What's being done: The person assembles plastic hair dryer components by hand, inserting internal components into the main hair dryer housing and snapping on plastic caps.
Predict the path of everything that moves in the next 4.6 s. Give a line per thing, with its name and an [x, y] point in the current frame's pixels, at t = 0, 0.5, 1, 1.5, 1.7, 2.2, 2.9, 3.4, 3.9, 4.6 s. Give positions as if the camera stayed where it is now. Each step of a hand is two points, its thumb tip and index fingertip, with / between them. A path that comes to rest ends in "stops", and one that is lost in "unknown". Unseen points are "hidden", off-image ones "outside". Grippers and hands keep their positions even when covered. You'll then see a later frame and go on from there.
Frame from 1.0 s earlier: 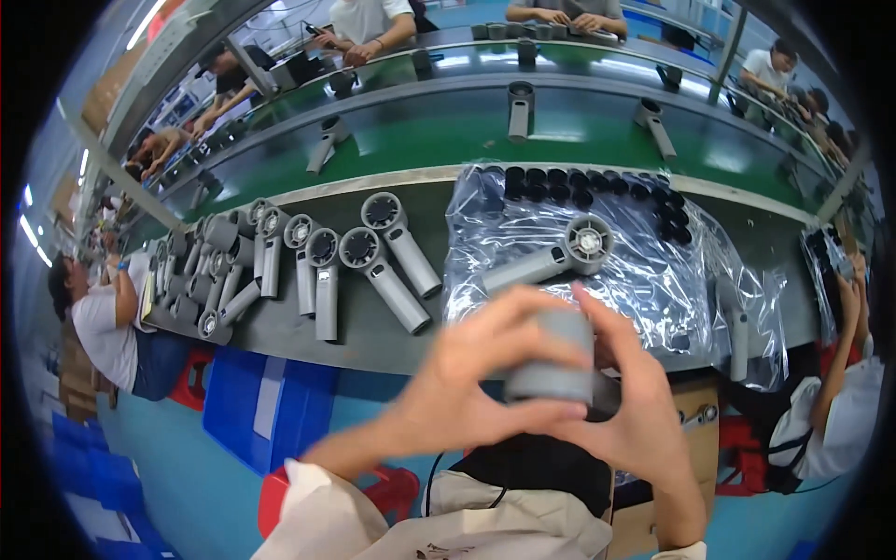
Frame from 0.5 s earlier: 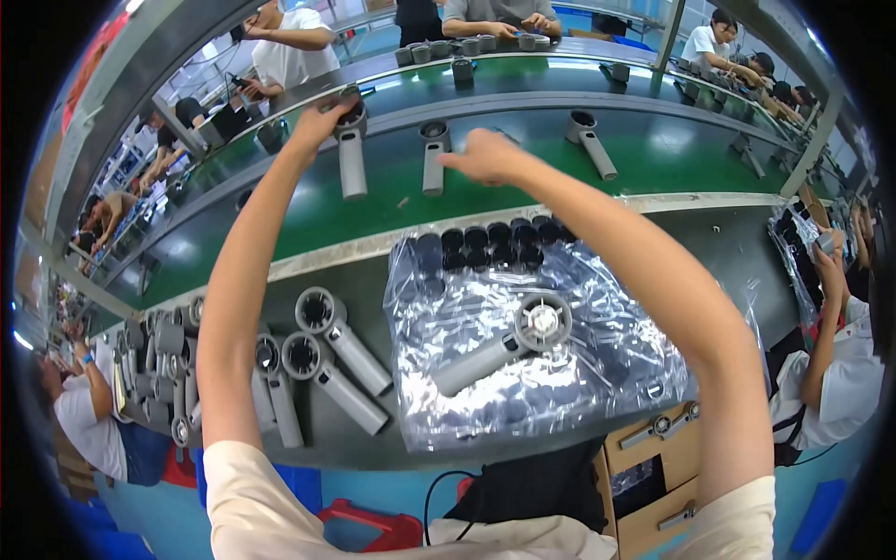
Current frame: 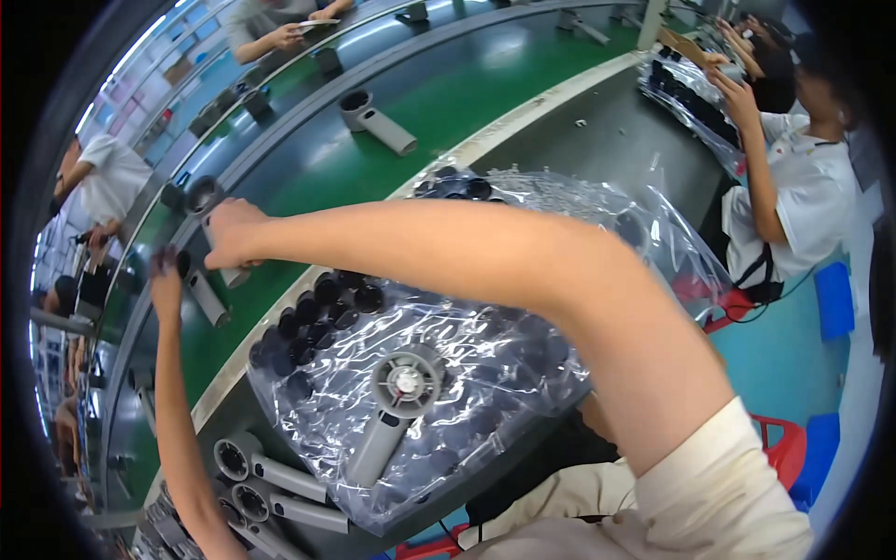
gray hair dryer housing: [200, 287] [254, 375] stops
gray hair dryer housing: [214, 224] [249, 460] hidden hidden hidden hidden [455, 552] [464, 529] [471, 536] [454, 546]
left hand: [174, 242]/[174, 235] [168, 390]/[205, 343] outside outside unknown
right hand: [218, 258]/[244, 251] [474, 146]/[480, 142] [573, 182]/[568, 166] [569, 179]/[568, 167] [567, 179]/[568, 171] [581, 180]/[571, 165] [597, 152]/[591, 157] [578, 176]/[578, 173] [579, 166]/[581, 164] [581, 245]/[562, 229]

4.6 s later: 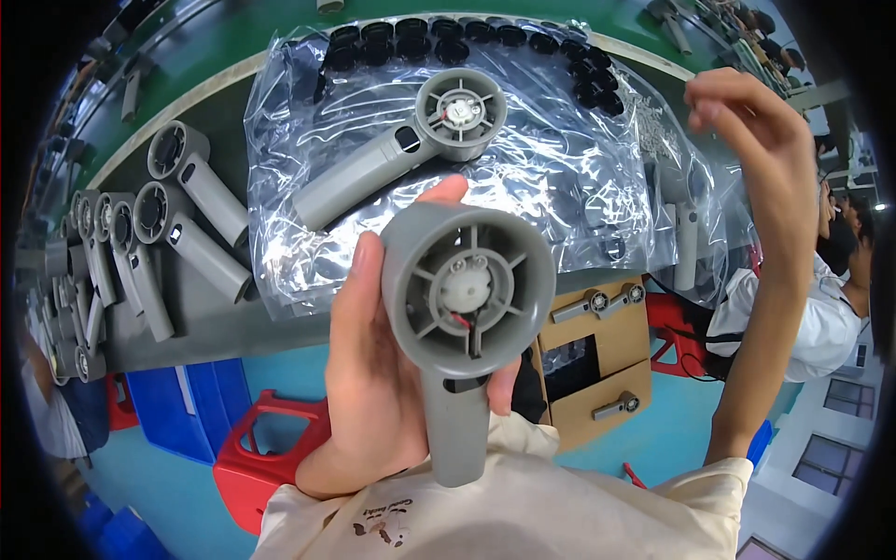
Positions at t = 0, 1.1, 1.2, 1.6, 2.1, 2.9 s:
gray hair dryer housing: [459, 336] [478, 343] [400, 347] [407, 324] [413, 314] [457, 316]
round black plastic cap: [589, 95] [589, 95] [589, 95] [589, 95] [591, 107] [586, 295]
left hand: [346, 236]/[457, 182] [340, 249]/[420, 207] [333, 265]/[412, 225] [330, 243]/[412, 205] [344, 238]/[416, 204] [344, 295]/[407, 198]
right hand: [704, 113]/[689, 96] [342, 334]/[308, 281] [395, 340]/[365, 281] [604, 96]/[620, 94] [592, 104]/[608, 98] [575, 397]/[625, 249]

